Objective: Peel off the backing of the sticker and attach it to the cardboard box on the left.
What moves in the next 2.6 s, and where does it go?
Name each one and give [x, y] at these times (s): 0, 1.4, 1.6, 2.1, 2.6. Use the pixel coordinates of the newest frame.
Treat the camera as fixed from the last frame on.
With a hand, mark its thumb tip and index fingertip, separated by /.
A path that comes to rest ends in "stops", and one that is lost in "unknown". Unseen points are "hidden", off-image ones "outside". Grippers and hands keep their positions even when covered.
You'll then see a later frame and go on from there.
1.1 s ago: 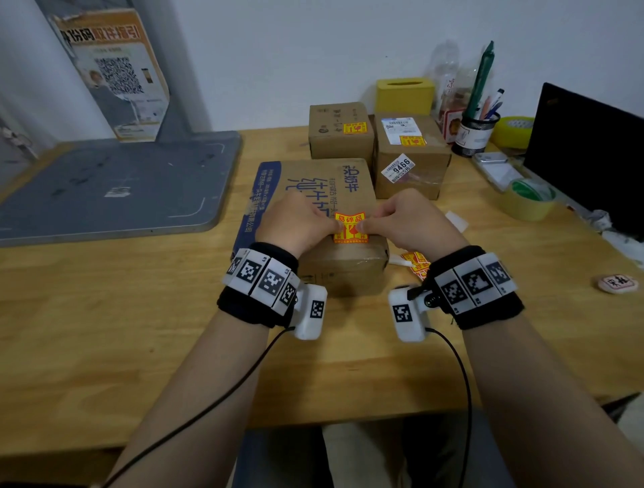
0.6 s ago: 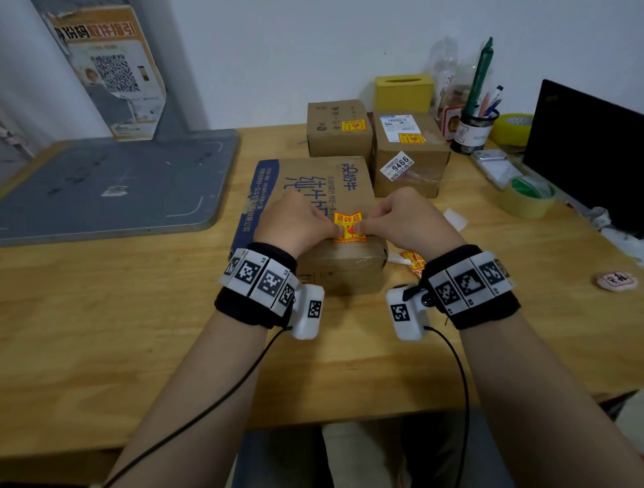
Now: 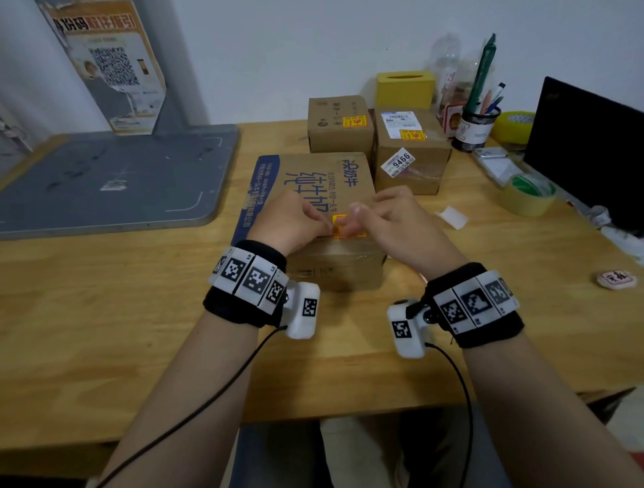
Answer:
left hand: [336, 224]/[333, 229] [325, 220]/[333, 223] stops
right hand: [350, 204]/[342, 228] [348, 219]/[351, 238] [349, 215]/[359, 235] [361, 210]/[369, 240] [377, 212]/[371, 247]

